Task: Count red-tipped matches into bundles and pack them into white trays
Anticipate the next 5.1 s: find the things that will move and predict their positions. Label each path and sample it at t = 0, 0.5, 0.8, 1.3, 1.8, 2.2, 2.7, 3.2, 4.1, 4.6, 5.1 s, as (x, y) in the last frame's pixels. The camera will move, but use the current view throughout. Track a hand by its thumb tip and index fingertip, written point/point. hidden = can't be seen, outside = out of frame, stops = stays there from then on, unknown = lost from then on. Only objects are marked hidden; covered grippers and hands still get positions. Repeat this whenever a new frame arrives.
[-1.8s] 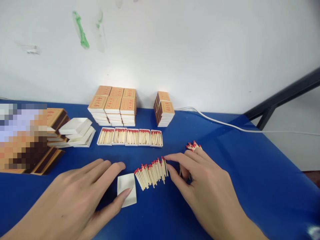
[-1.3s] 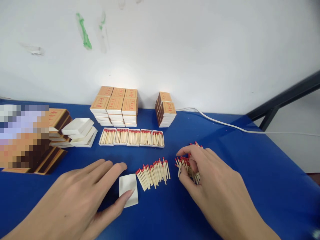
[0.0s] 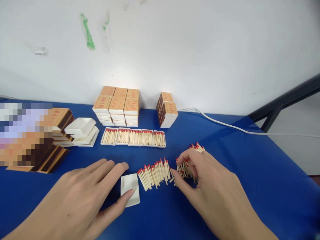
single red-tipped match: hidden hidden hidden hidden (175, 173) (181, 160) (179, 160) (175, 170) (166, 184) hidden hidden
single red-tipped match: hidden hidden hidden hidden hidden hidden (171, 189) (171, 189) (171, 189) (171, 189) (171, 180)
left hand: (130, 188)/(129, 170) (130, 190)/(129, 171) (131, 189)/(129, 171) (130, 187)/(129, 169) (131, 188)/(129, 171) (131, 188)/(129, 171) (131, 188)/(129, 171) (130, 187)/(129, 171) (127, 193)/(129, 169) (124, 194)/(127, 169) (127, 196)/(129, 171)
right hand: (178, 167)/(181, 168) (184, 172)/(182, 181) (184, 170)/(185, 179) (172, 162)/(174, 170) (179, 171)/(184, 180) (181, 158)/(186, 168) (179, 158)/(178, 164) (169, 166)/(175, 177) (162, 177)/(176, 193) (161, 161)/(171, 175) (172, 177)/(185, 194)

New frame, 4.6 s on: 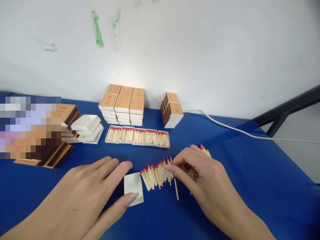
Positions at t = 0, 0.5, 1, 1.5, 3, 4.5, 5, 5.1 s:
single red-tipped match: (176, 188) (175, 181) (178, 180) hidden hidden hidden hidden hidden
right hand: (165, 161)/(175, 176) (176, 178)/(189, 195) (184, 180)/(188, 194) (181, 165)/(180, 170) (183, 165)/(186, 174) (186, 167)/(187, 169) stops

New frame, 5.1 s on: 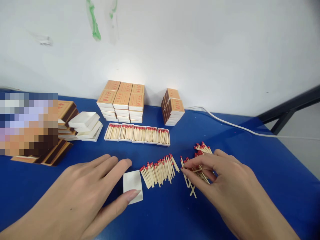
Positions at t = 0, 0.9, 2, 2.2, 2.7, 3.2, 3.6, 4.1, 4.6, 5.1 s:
white matchbox tray: (133, 187) (132, 185) (132, 184) (133, 184) (132, 183) (130, 184) (130, 186) (128, 199) (127, 201) (130, 206)
bundle of red-tipped matches: hidden hidden hidden hidden hidden (172, 164) (168, 167) (166, 166) (164, 166) (166, 169)
single red-tipped match: (185, 169) (177, 161) (174, 156) (174, 156) (174, 158) hidden hidden hidden hidden hidden
left hand: (132, 191)/(131, 165) (133, 189)/(129, 177) (135, 190)/(130, 176) (134, 189)/(130, 176) (134, 187)/(131, 174) (134, 188)/(128, 174) (133, 190)/(125, 179) (141, 226)/(121, 191) (117, 216)/(122, 195) (124, 219)/(120, 203)
right hand: (187, 167)/(185, 168) (181, 155)/(183, 169) (176, 149)/(179, 160) (175, 146)/(177, 156) (175, 147)/(175, 157) (177, 152)/(179, 166) (170, 160)/(175, 168) (163, 169)/(171, 165) (167, 167)/(170, 171) (163, 169)/(163, 170)

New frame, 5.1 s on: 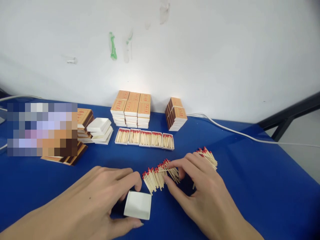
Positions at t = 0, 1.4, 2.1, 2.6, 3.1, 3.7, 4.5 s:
white matchbox tray: (138, 205) (139, 203) (139, 204) (144, 215) (143, 216) (140, 209) (140, 199)
bundle of red-tipped matches: (171, 171) (173, 167) (173, 168) (176, 169) (172, 167) (138, 202) (142, 198)
left hand: (133, 217)/(130, 202) (132, 210)/(141, 186) (133, 210)/(141, 193) (131, 220)/(145, 207) (130, 223)/(134, 213) (130, 211)/(138, 204) (137, 197)/(141, 189)
right hand: (169, 171)/(169, 171) (172, 165)/(177, 164) (174, 167)/(178, 177) (180, 168)/(181, 178) (172, 167)/(172, 175) (145, 201)/(147, 213) (150, 192)/(150, 203)

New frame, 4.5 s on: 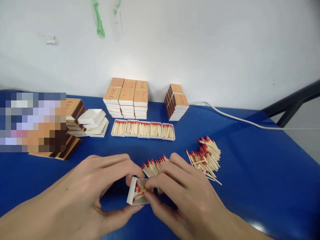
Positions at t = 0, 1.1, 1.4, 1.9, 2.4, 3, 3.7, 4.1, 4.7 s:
white matchbox tray: (140, 191) (146, 213) (147, 211) (147, 203) (145, 200) (146, 195) (143, 194) stops
bundle of red-tipped matches: (142, 191) (147, 210) (148, 207) (148, 200) hidden hidden hidden hidden hidden
bundle of red-tipped matches: hidden (169, 164) (172, 162) (159, 187) (148, 195) (146, 193) (143, 192) stops
bundle of red-tipped matches: (157, 165) (157, 165) (157, 165) (157, 165) (157, 165) (157, 165) (157, 165) (160, 168) (162, 169)
left hand: (136, 190)/(140, 182) (131, 212)/(141, 203) (138, 212)/(142, 201) (140, 206)/(141, 195) (141, 200)/(138, 197) (142, 195)/(142, 191) (138, 209)/(137, 185) (144, 224)/(148, 173) (142, 202)/(143, 169)
right hand: (149, 184)/(150, 195) (172, 161)/(175, 166) (176, 162)/(177, 170) (157, 187)/(160, 196) (152, 195)/(152, 201) (158, 180)/(151, 187) (170, 164)/(173, 168) (161, 170)/(165, 168) (173, 162)/(173, 169)

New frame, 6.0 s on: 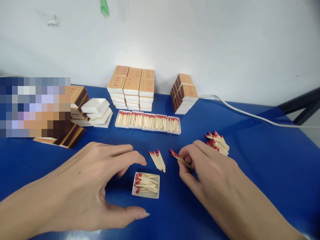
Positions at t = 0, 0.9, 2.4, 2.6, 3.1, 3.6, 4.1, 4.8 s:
white matchbox tray: (146, 185) (152, 187) (154, 186) (153, 186) (156, 187) (152, 191) (155, 193) (153, 173)
bundle of red-tipped matches: (180, 159) (150, 190) hidden hidden hidden (153, 190) (155, 192) (153, 173)
bundle of red-tipped matches: (158, 161) (158, 161) (158, 161) (158, 161) (158, 161) (158, 161) (162, 156) (163, 152)
left hand: (143, 202)/(147, 165) (139, 188)/(138, 184) (141, 186)/(147, 179) (141, 186)/(145, 179) (141, 188)/(142, 183) (139, 193)/(145, 186) (142, 189)/(139, 187) (140, 176)/(143, 165)
right hand: (179, 161)/(180, 171) (160, 191)/(152, 199) (165, 191)/(144, 194) (165, 188)/(148, 196) (165, 189)/(151, 201) (170, 159)/(168, 160) (165, 157)/(169, 162) (171, 152)/(172, 160)

